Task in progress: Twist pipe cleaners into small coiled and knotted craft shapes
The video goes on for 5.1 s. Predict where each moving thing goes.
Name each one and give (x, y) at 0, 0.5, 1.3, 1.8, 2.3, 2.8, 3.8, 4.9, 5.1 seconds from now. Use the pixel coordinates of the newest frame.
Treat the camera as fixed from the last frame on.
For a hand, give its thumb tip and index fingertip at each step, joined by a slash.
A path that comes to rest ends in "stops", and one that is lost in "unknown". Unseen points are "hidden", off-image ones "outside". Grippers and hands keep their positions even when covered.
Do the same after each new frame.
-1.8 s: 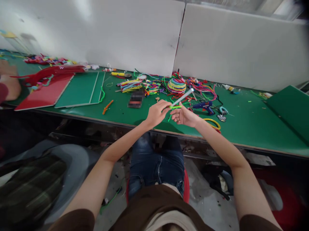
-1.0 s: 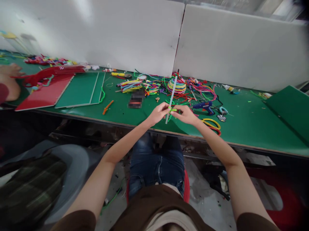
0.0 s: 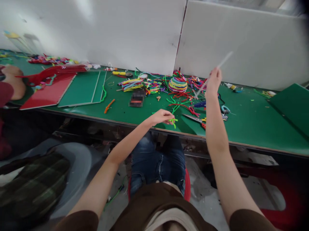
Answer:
light green pipe cleaner: (173, 121) (165, 103) (167, 108) (167, 107) (167, 106) (167, 105) (170, 104) (173, 105) (173, 105)
translucent glue stick: (214, 74) (178, 114) stops
left hand: (176, 117)/(174, 118) (166, 105)/(164, 104) (169, 110)/(166, 108) (169, 110)/(166, 109) (170, 108)/(166, 108) (169, 107)/(165, 108) (170, 104)/(168, 106) (173, 106)/(171, 105) (174, 107)/(172, 106)
right hand: (214, 69)/(199, 76) (172, 106)/(172, 101) (172, 106)/(170, 108) (169, 107)/(169, 106) (168, 105)/(169, 104) (169, 105)/(169, 105) (171, 108)/(170, 110) (175, 107)/(174, 108) (176, 107)/(175, 108)

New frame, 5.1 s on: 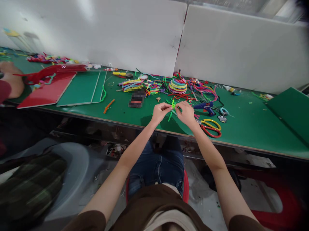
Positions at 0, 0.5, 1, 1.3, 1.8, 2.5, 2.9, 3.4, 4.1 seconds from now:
light green pipe cleaner: (173, 106) (175, 107) (176, 107) (178, 106) (181, 106) (175, 108) (176, 108) (173, 100) (171, 103)
left hand: (174, 108)/(172, 107) (175, 110)/(172, 108) (175, 111)/(174, 108) (177, 111)/(176, 108) (180, 111)/(179, 109) (174, 107)/(174, 106) (176, 109)/(175, 108) (173, 97)/(170, 100) (170, 102)/(169, 103)
right hand: (176, 108)/(175, 109) (174, 109)/(175, 112) (176, 110)/(175, 111) (178, 109)/(177, 112) (178, 110)/(178, 112) (177, 111)/(176, 106) (177, 111)/(174, 108) (172, 101)/(171, 101) (172, 103)/(171, 105)

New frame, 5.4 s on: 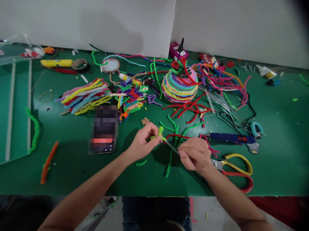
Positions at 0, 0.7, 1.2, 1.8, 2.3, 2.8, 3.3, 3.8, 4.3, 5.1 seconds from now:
light green pipe cleaner: (160, 135) (154, 123) hidden hidden hidden (84, 67) hidden hidden hidden hidden
red pipe cleaner: (180, 136) (178, 132) (209, 118) (210, 137) (210, 138) (210, 136) (225, 140) (225, 141) (202, 172) (165, 190)
red pipe cleaner: hidden hidden hidden hidden hidden hidden (189, 115) (220, 88) (182, 181) (136, 207)
left hand: (160, 137)/(156, 137) (158, 131)/(154, 134) (146, 122)/(153, 116) (156, 117)/(159, 110) (91, 64)/(83, 68) (60, 47)/(70, 52) (187, 117)/(185, 114) (193, 124)/(192, 124) (182, 186)/(179, 177) (177, 193)/(169, 184)
right hand: (180, 152)/(180, 157) (181, 132)/(181, 133) (215, 119)/(210, 115) (216, 120)/(210, 120) (216, 121)/(210, 121) (220, 119)/(214, 120) (241, 124)/(233, 122) (245, 120)/(227, 115) (224, 184)/(194, 157) (175, 193)/(175, 186)

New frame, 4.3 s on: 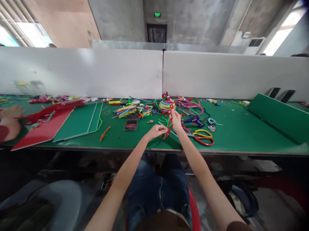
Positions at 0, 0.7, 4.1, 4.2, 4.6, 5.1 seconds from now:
red pipe cleaner: (171, 117) (160, 131) (170, 127) (169, 131) (167, 131) (169, 127)
red pipe cleaner: (168, 130) (147, 145) hidden (153, 125) (153, 128) (156, 133)
left hand: (167, 130)/(167, 131) (163, 123)/(162, 130) unknown
right hand: (172, 110)/(169, 116) (164, 130)/(165, 134) (161, 123)/(159, 122) (162, 123)/(160, 120) (161, 125)/(156, 127) (167, 121)/(166, 128)

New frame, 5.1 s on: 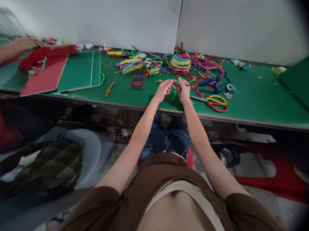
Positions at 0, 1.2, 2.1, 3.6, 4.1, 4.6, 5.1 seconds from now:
red pipe cleaner: (184, 85) (184, 81) (189, 86) (188, 87) (189, 78) (201, 62) (199, 65)
red pipe cleaner: (167, 92) (167, 89) (169, 87) (165, 89) (148, 97) (143, 86) (142, 83)
left hand: (172, 79)/(176, 81) (170, 80)/(172, 81) (171, 81)/(172, 82) (171, 85)/(172, 87) (177, 78)/(176, 81) (173, 89)/(177, 87) (171, 90)/(175, 89)
right hand: (183, 75)/(179, 86) (174, 81)/(173, 84) (173, 82)/(172, 84) (173, 84)/(172, 85) (179, 82)/(179, 80) (177, 82)/(178, 87) (176, 90)/(177, 91)

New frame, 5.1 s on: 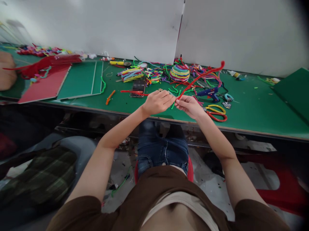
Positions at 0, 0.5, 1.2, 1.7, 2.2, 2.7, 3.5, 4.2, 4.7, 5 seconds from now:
red pipe cleaner: (198, 78) (167, 101) (186, 119) (197, 91) (181, 97) (180, 84) (178, 82) (181, 150) (202, 148) (200, 122)
red pipe cleaner: (142, 94) (144, 101) (146, 104) (144, 98) (145, 95) (147, 93) (147, 97) (159, 131) (164, 131) (147, 99)
left hand: (171, 101)/(175, 99) (174, 98)/(174, 100) (176, 101)/(176, 102) (178, 102)/(175, 102) (180, 100)/(177, 106) (172, 103)/(176, 102) (172, 103)/(171, 104) (176, 128)/(172, 127) (183, 128)/(178, 126) (181, 106)/(179, 105)
right hand: (176, 101)/(176, 102) (178, 101)/(175, 101) (178, 103)/(177, 102) (180, 98)/(180, 101) (180, 101)/(179, 104) (174, 99)/(178, 103) (173, 101)/(176, 105) (179, 126)/(179, 130) (181, 124)/(180, 123) (183, 101)/(182, 110)

